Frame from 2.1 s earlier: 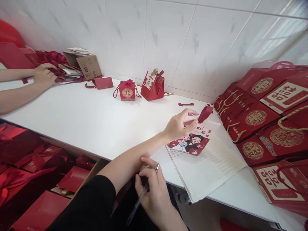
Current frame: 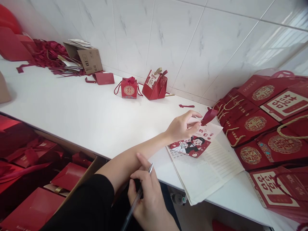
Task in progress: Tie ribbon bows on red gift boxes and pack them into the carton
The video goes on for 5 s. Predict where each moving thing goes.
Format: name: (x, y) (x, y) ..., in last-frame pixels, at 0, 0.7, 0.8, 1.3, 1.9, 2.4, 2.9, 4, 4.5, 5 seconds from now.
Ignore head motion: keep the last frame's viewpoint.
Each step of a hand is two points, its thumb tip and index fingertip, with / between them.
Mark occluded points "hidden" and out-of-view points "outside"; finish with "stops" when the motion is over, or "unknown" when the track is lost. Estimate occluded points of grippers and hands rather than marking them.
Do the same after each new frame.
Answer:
clear pen with black grip: (137, 199) (146, 190) (152, 188) (152, 194) (148, 189) (153, 185) (156, 189) (155, 187) (147, 191) (154, 184)
right hand: (137, 180)/(132, 179) (146, 171)/(142, 169) (150, 170)/(146, 168) (152, 172)/(148, 171) (151, 170)/(146, 168) (153, 167)/(149, 165) stops

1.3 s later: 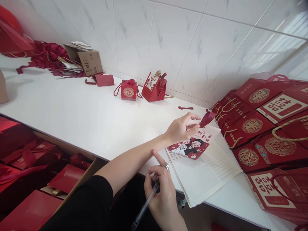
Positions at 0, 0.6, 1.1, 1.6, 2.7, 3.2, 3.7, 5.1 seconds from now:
clear pen with black grip: (151, 196) (147, 190) (152, 186) (155, 190) (154, 189) (146, 193) (153, 186) (155, 185)
right hand: (151, 174)/(147, 172) (150, 171)/(145, 170) (152, 169)/(148, 167) (154, 170)/(150, 168) (153, 169)/(149, 167) (151, 170)/(147, 167) (153, 169)/(149, 166) (154, 167)/(150, 165)

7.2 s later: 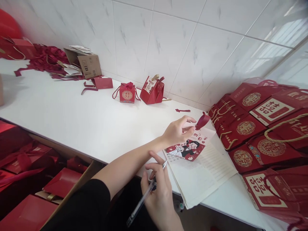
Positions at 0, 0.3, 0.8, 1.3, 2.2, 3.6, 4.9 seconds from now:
clear pen with black grip: (147, 193) (145, 195) (150, 189) (143, 193) (151, 187) (148, 184) (148, 193)

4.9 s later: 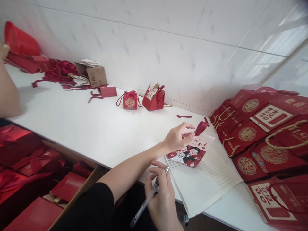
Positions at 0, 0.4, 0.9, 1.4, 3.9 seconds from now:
red gift box with cartoon couple and ribbon loop: (190, 152) (189, 150) (192, 151) (190, 150) (14, 179)
clear pen with black grip: (150, 197) (135, 196) (152, 186) (187, 213) hidden
left hand: (195, 134)/(194, 128) (194, 133)/(194, 129) (196, 135)/(196, 129) (196, 134)/(195, 130) outside
right hand: (154, 172)/(149, 168) (145, 175)/(138, 170) (149, 175)/(144, 170) (174, 182)/(176, 183) unknown

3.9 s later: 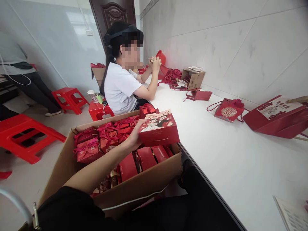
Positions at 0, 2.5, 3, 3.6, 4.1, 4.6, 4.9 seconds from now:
red gift box with cartoon couple and ribbon loop: (159, 128) hidden (101, 175) hidden hidden hidden hidden

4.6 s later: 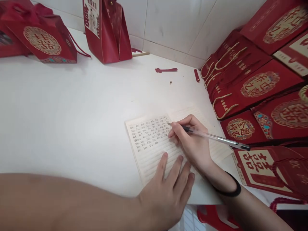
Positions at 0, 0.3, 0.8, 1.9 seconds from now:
clear pen with black grip: (209, 135) (201, 138) (200, 137) (204, 138)
right hand: (172, 122)/(177, 127) (166, 131)/(175, 143) (167, 133)/(176, 144) (170, 133)/(177, 144)

